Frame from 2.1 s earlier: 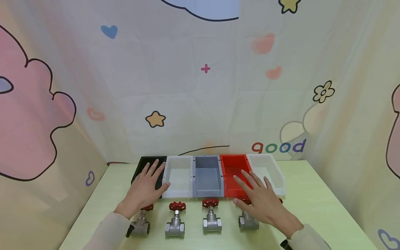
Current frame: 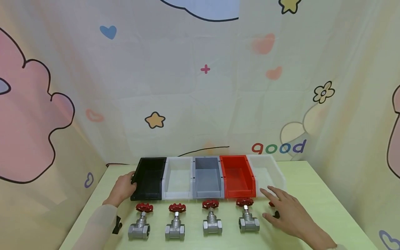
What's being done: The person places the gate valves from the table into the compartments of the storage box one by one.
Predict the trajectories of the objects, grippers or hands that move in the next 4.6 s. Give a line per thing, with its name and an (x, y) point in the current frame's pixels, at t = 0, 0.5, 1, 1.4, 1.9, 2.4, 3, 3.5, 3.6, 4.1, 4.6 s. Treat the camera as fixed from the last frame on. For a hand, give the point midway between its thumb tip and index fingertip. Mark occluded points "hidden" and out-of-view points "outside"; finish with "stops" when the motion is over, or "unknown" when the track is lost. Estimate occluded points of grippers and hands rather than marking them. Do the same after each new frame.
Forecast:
small black gate valve with red handwheel: (276, 213) (276, 213) (276, 213) (278, 214) (277, 214) (278, 210) (278, 201) (277, 188) (276, 186) (272, 178) (267, 174)
right hand: (259, 197) (269, 207) (272, 213) (273, 214) (273, 215) (274, 211) (273, 204) (272, 191) (272, 189) (268, 181) (263, 177)

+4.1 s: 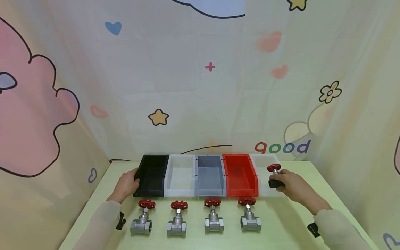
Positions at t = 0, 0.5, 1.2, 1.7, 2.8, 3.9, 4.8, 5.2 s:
small black gate valve with red handwheel: (275, 178) (270, 174) (268, 172) (267, 173) (264, 177) stops
right hand: (271, 181) (266, 177) (263, 175) (263, 175) (259, 179) (259, 175) stops

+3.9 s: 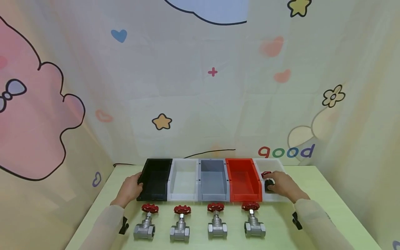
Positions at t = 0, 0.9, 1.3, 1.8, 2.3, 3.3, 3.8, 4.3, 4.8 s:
right hand: (263, 179) (264, 176) (263, 179) (261, 182) (258, 192) (249, 210) (246, 216) (248, 219) (247, 221)

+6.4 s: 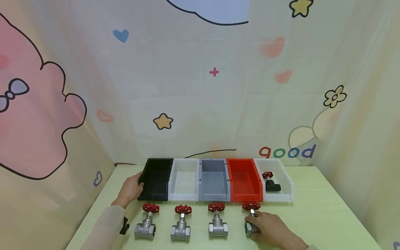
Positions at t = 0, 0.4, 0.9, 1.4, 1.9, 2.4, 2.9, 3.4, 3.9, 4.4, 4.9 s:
silver gate valve with red handwheel: (252, 221) (253, 219) (254, 212) (256, 200) (254, 189) (251, 182) (248, 177) (246, 177) (244, 177) (242, 179) (240, 180)
right hand: (247, 223) (247, 220) (249, 214) (251, 205) (249, 194) (247, 186) (244, 181) (242, 180) (239, 180) (238, 181) (236, 181)

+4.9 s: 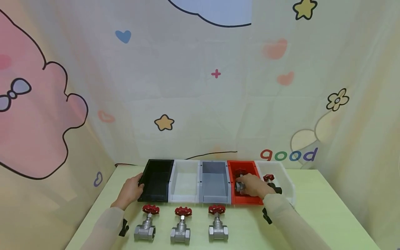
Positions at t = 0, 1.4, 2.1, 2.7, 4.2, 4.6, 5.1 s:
right hand: (237, 184) (239, 176) (240, 173) (231, 190) (216, 218) (216, 222) (216, 225)

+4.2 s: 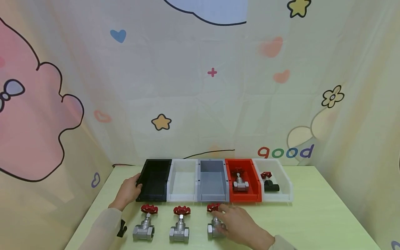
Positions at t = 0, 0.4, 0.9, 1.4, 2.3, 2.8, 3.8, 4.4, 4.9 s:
silver gate valve with red handwheel: (216, 222) (216, 222) (216, 222) (216, 222) (217, 220) (217, 205) (214, 182) (213, 180) (211, 179)
right hand: (214, 216) (214, 220) (214, 223) (213, 224) (214, 222) (215, 209) (211, 186) (210, 183) (209, 181)

